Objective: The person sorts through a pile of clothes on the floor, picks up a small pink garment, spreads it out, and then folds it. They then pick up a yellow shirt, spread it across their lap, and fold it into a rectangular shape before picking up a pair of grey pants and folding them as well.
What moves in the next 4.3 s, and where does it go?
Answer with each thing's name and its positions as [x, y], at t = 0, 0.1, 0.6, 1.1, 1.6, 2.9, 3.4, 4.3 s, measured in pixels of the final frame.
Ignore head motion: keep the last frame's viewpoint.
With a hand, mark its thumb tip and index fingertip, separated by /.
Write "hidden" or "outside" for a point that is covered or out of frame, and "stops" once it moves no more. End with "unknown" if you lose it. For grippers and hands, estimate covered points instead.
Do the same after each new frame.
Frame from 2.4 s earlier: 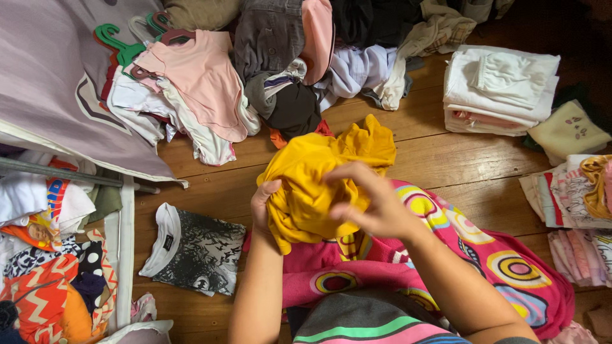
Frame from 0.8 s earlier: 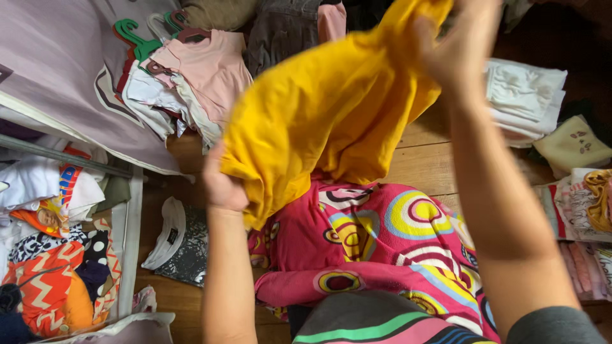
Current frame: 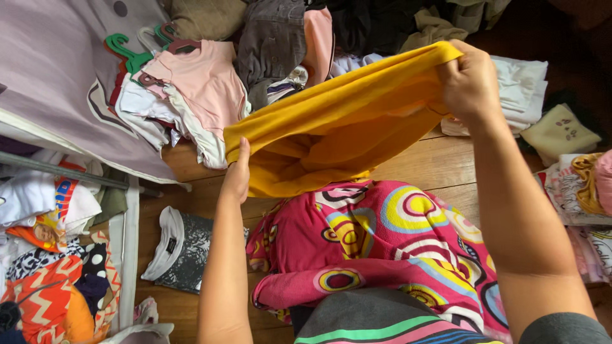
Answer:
yellow printed T-shirt: [339, 124] [341, 123] [301, 86] [313, 101] [319, 106] [387, 78] [352, 167] [338, 169]
left hand: [240, 139]/[246, 134] [235, 133]/[242, 134] [127, 93]/[101, 70] [103, 104]/[115, 105] [79, 120]/[69, 106] [338, 150]/[308, 133] [314, 147]/[324, 147] [333, 187]/[332, 183]
right hand: [431, 57]/[430, 62] [444, 53]/[443, 66] [528, 48]/[519, 29] outside [598, 27]/[587, 4] outside [332, 187]/[338, 171] [335, 167]/[345, 167]

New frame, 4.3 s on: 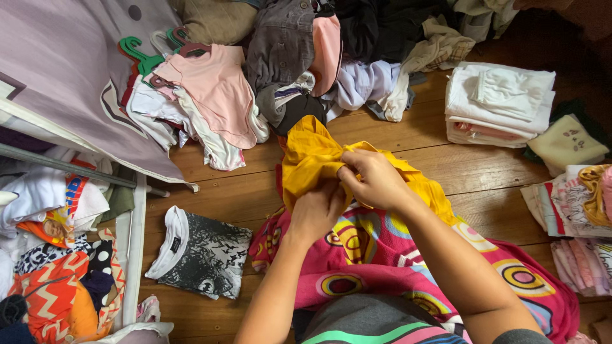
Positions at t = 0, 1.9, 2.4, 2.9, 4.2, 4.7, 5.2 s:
yellow printed T-shirt: [344, 172] [351, 115] [339, 144] [314, 103] [364, 202] [365, 197] [361, 140]
left hand: [339, 190]/[338, 186] [71, 90]/[61, 77] [99, 101]/[92, 94] [12, 197]/[11, 183] [271, 253]/[256, 220] [241, 245]/[234, 222] [151, 152]/[142, 133]
right hand: [342, 170]/[351, 170] outside [606, 37]/outside [606, 43]/outside [487, 174]/[484, 169] [513, 143]/[511, 138] [579, 66]/[573, 54]

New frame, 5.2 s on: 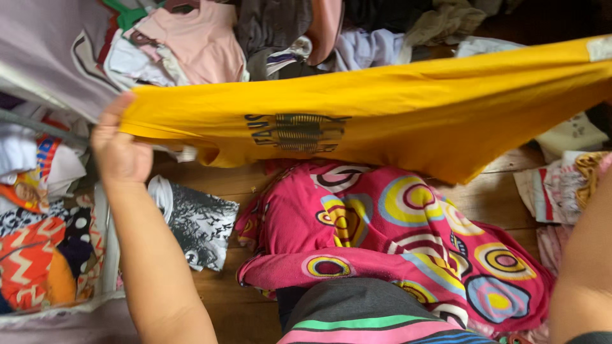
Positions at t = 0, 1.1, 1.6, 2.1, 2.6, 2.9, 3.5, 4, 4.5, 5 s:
yellow printed T-shirt: [368, 115] [387, 103] [368, 178] [367, 189] [360, 195] [358, 191] [355, 187] [358, 190] [356, 197] [351, 185]
left hand: [138, 117]/[128, 95] [158, 123]/[158, 103] [219, 208]/[222, 196] [226, 230]/[221, 214] [267, 172]/[266, 180] [273, 163]/[273, 160] [265, 213]/[259, 215] [245, 171]/[243, 180] [275, 153]/[269, 165] [249, 118]/[250, 114]
right hand: [611, 43]/[606, 30] outside [512, 183]/[525, 189] [519, 201]/[545, 194] [342, 165]/[347, 162] [313, 173]/[318, 149] [320, 229]/[308, 216] [359, 157]/[357, 153] [385, 146]/[389, 134] [446, 144]/[452, 138]

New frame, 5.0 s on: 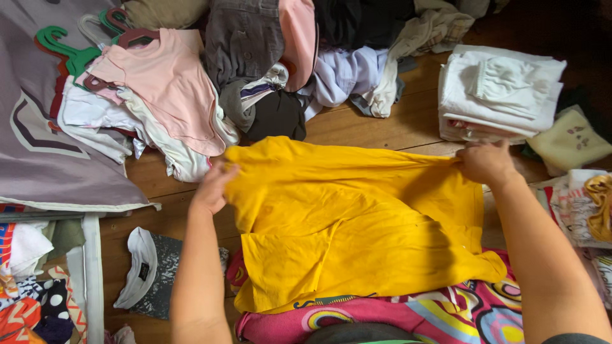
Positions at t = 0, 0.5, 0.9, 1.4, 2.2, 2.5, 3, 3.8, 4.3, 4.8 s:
yellow printed T-shirt: [354, 225] [376, 226] [372, 252] [374, 251] [379, 257] [382, 258] [380, 258] [374, 254] [388, 254] [383, 250]
left hand: [232, 164]/[233, 158] [229, 166]/[228, 156] [240, 289]/[241, 265] [241, 275]/[245, 266] [254, 231]/[254, 232] [251, 222]/[247, 217] [236, 246]/[256, 256] [254, 243]/[250, 236] [322, 241]/[312, 223] [476, 281]/[487, 252]
right hand: [453, 167]/[458, 158] [581, 168]/[584, 167] [560, 255]/[565, 251] [564, 275]/[572, 270] [312, 262]/[312, 251] [324, 283]/[313, 276] [320, 271]/[313, 260] [321, 238]/[327, 222] [445, 250]/[460, 242] [479, 281]/[474, 281]

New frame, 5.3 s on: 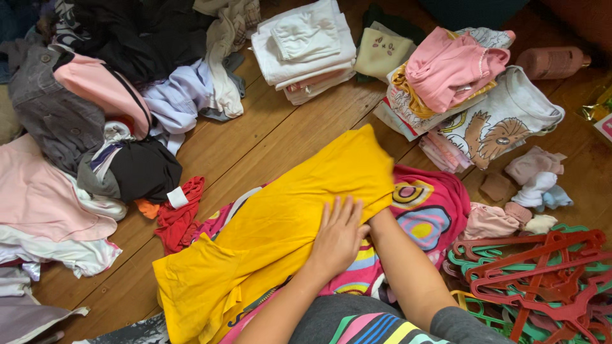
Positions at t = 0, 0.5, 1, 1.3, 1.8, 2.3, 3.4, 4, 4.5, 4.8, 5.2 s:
yellow printed T-shirt: [277, 229] [260, 236] [268, 235] [228, 268] [213, 278] [240, 266] [141, 315] [147, 322] stops
grey pants: [96, 177] [96, 177] [96, 177] [96, 177] [96, 177] [96, 177] [96, 177] [96, 177] [96, 177] [96, 177] [107, 184]
folded black-and-white patterned T-shirt: [139, 333] [139, 333] [139, 333] [139, 333] [139, 333] [139, 333] outside outside stops
left hand: [362, 227]/[353, 199] [211, 238]/[249, 215] [263, 249]/[226, 232] [214, 263]/[228, 233] [159, 323]/[174, 298] [200, 307]/[190, 301] outside outside outside [159, 277]/[132, 282] [167, 221]/[146, 218]
right hand: [347, 153]/[339, 148] [294, 203]/[288, 168] [304, 192]/[306, 165] [216, 260]/[190, 218] [200, 305]/[171, 295] [209, 273]/[220, 260] outside [199, 322]/[190, 317] [182, 255]/[176, 243] [184, 212]/[173, 201] [133, 204]/[115, 198]

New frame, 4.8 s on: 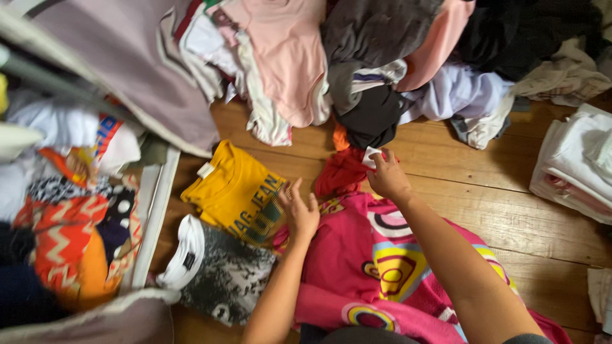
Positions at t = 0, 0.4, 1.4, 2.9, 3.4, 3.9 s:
grey pants: [342, 88] [343, 90] [464, 286] [601, 173] [518, 156] [499, 179]
left hand: [310, 196]/[295, 180] [351, 165]/[344, 147] [458, 326]/[450, 300] outside [461, 148]/[576, 96] outside/[610, 63]
right hand: [368, 172]/[370, 155] [351, 130]/[346, 112] [478, 232]/[438, 213] unknown

